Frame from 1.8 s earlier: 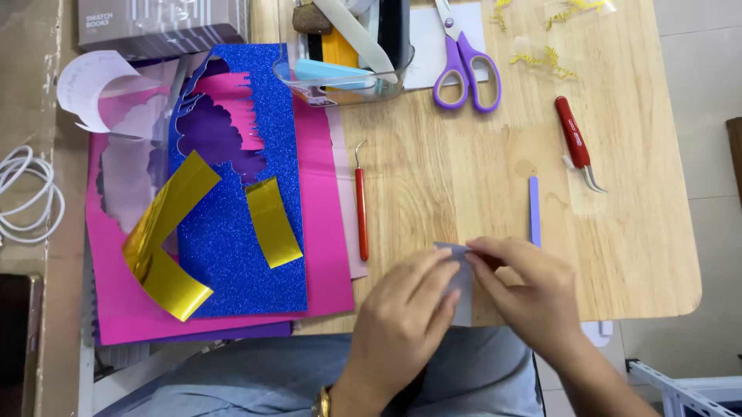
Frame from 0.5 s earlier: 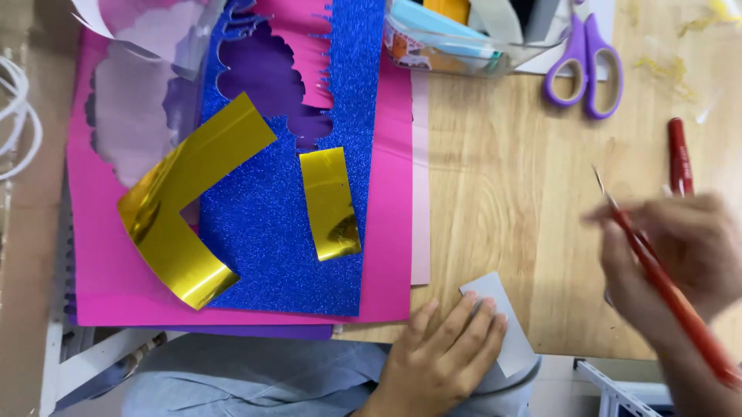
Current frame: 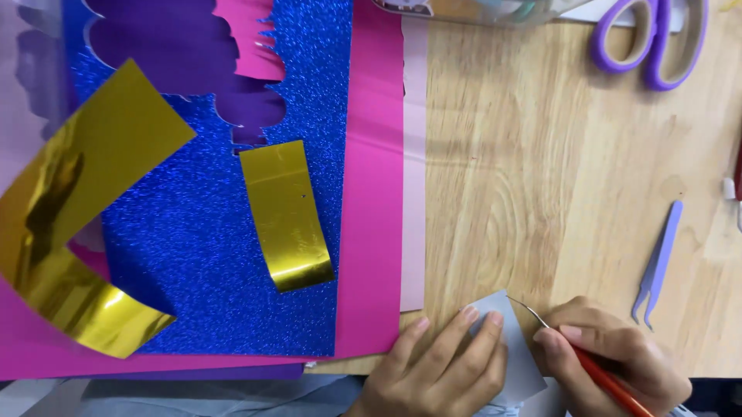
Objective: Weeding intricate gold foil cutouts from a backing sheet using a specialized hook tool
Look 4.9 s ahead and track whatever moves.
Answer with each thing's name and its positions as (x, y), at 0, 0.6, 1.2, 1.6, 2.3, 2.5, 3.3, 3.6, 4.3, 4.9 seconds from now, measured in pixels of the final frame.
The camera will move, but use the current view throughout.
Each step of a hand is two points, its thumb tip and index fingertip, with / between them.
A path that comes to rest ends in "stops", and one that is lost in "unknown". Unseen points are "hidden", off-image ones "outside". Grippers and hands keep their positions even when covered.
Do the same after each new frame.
red-handled weeding hook: (597, 374) (572, 368) (564, 369) (550, 377) (535, 347) (551, 363) (548, 358) (556, 364) outside outside
gold foil piece with pale grey backing: (508, 345) (507, 343) (508, 349) (504, 347) (505, 348) (506, 348) (504, 348) (503, 348) (501, 329) (501, 329)
left hand: (495, 354)/(499, 344) (500, 338)/(499, 332) (505, 342)/(498, 341) (503, 343)/(498, 340) (502, 337)/(501, 335) (501, 341)/(497, 340) (498, 339)/(500, 339) (497, 336)/(500, 339) outside/(528, 366) outside
right hand: (541, 338)/(561, 334) (537, 342)/(544, 328) (537, 345)/(546, 343) (533, 371)/(532, 359) (515, 344)/(526, 341) (534, 361)/(538, 342) (517, 344)/(533, 340) (520, 345)/(534, 339) (646, 392)/(656, 389) outside

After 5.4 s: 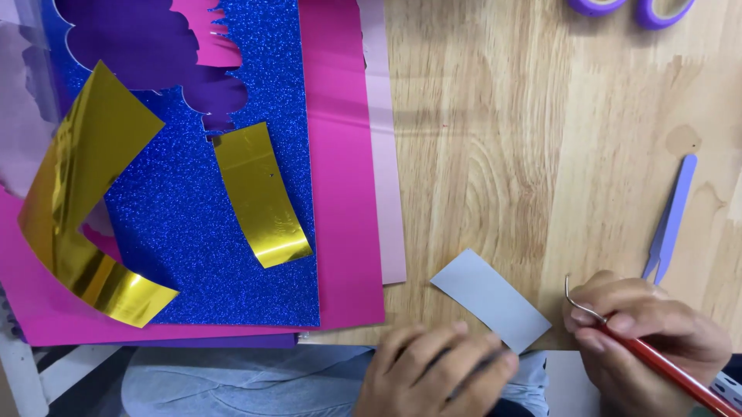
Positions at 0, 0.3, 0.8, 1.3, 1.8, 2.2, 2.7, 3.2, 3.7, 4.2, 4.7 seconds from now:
red-handled weeding hook: (655, 359) (657, 325) (613, 321) (607, 311) (606, 325) (610, 316) (636, 358) (592, 354) (579, 346) (566, 339) (573, 335)
gold foil piece with pale grey backing: (490, 300) (476, 315) (477, 318) (477, 316) (476, 318) stops
left hand: (507, 358)/(515, 356) (527, 401)/(520, 304) (499, 321)/(508, 310) (502, 313)/(504, 311) (503, 317)/(505, 307) (507, 315)/(504, 306) (505, 317)/(508, 306) (499, 313)/(494, 313) stops
right hand: (583, 335)/(615, 331) (625, 330)/(602, 308) (559, 302)/(569, 305) (556, 302)/(577, 294) (551, 310)/(545, 300) (566, 309)/(573, 301) (586, 344)/(569, 329) (555, 328)/(566, 321) (541, 319)/(554, 317) (535, 317)/(547, 319) (539, 321)/(557, 313)

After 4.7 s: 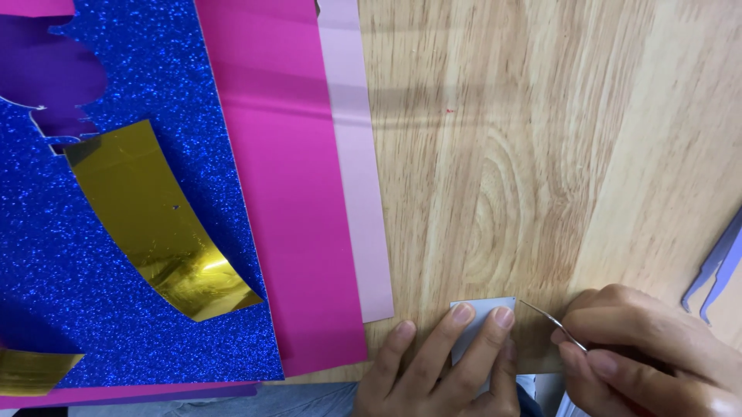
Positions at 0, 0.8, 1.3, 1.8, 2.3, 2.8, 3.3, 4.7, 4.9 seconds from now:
red-handled weeding hook: (610, 380) (601, 381) (583, 385) (568, 375) (561, 377) (578, 393) outside (711, 329) outside
gold foil piece with pale grey backing: (477, 346) (478, 348) (480, 347) (481, 345) (480, 345) (481, 343) (485, 338) outside outside
left hand: (514, 337)/(507, 349) (513, 340)/(506, 352) (511, 340)/(503, 354) (512, 332)/(508, 347) (514, 329)/(511, 343) (515, 350)/(514, 351) (517, 374)/(519, 353) outside outside
right hand: (561, 351)/(592, 355) (560, 350)/(585, 361) (546, 376)/(534, 356) (534, 369)/(529, 353) (525, 364)/(527, 345) (541, 377)/(528, 355) (535, 382)/(528, 361) (722, 255)/(719, 249) outside

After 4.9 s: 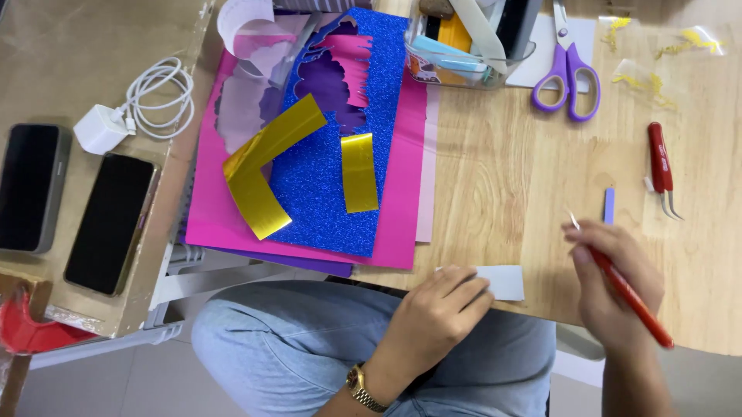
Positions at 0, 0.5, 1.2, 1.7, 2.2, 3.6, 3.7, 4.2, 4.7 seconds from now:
red-handled weeding hook: (620, 284) (591, 344) (596, 337) (591, 334) (583, 337) (543, 355) (540, 354) stops
gold foil piece with pale grey backing: (487, 283) (492, 288) (500, 280) (493, 279) (473, 276) (474, 273) (475, 272) (484, 266) (481, 267)
left hand: (480, 294)/(483, 296) (531, 313)/(508, 287) (521, 287)/(514, 290) (526, 304)/(515, 304) (513, 296)/(506, 301) (502, 294)/(499, 293) (502, 292)/(501, 292) (526, 291)/(508, 292) (515, 289)/(508, 290)
right hand: (581, 243)/(569, 240) (577, 308)/(562, 306) (577, 304)/(564, 302) (572, 304)/(561, 301) (569, 303)/(551, 301) (531, 332)/(518, 329) (529, 333)/(515, 328) (526, 327)/(522, 326) (527, 321)/(522, 329)

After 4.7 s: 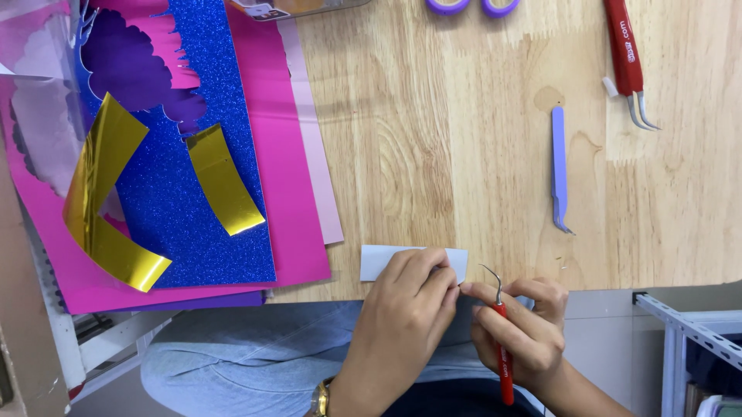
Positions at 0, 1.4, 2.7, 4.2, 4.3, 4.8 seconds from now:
left hand: (456, 284)/(449, 285) (427, 347)/(402, 290) (436, 274)/(436, 276) (426, 269)/(426, 272) stops

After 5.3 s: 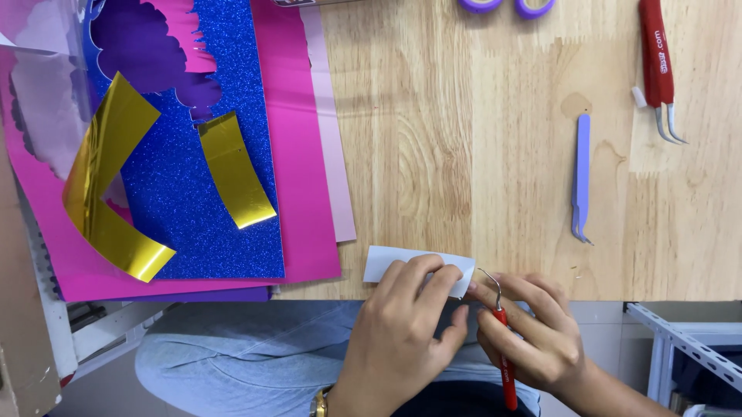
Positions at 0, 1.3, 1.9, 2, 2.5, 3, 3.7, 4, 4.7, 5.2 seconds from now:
red-handled weeding hook: (504, 344) (498, 342) (498, 337) (498, 337) (497, 337) (517, 340) (557, 339) (562, 336) stops
gold foil piece with pale grey backing: (419, 269) (414, 261) stops
left hand: (458, 305)/(455, 275) (455, 283)/(461, 272) (443, 275)/(465, 255) (438, 276)/(464, 255) (440, 276)/(457, 250) (463, 281)/(468, 260) stops
right hand: (485, 310)/(488, 321) (474, 320)/(475, 320) (475, 306)/(479, 319) (476, 309)/(478, 319) (475, 307)/(477, 321) (488, 314)/(490, 316) (526, 304)/(521, 300) (517, 293)/(514, 290) stops

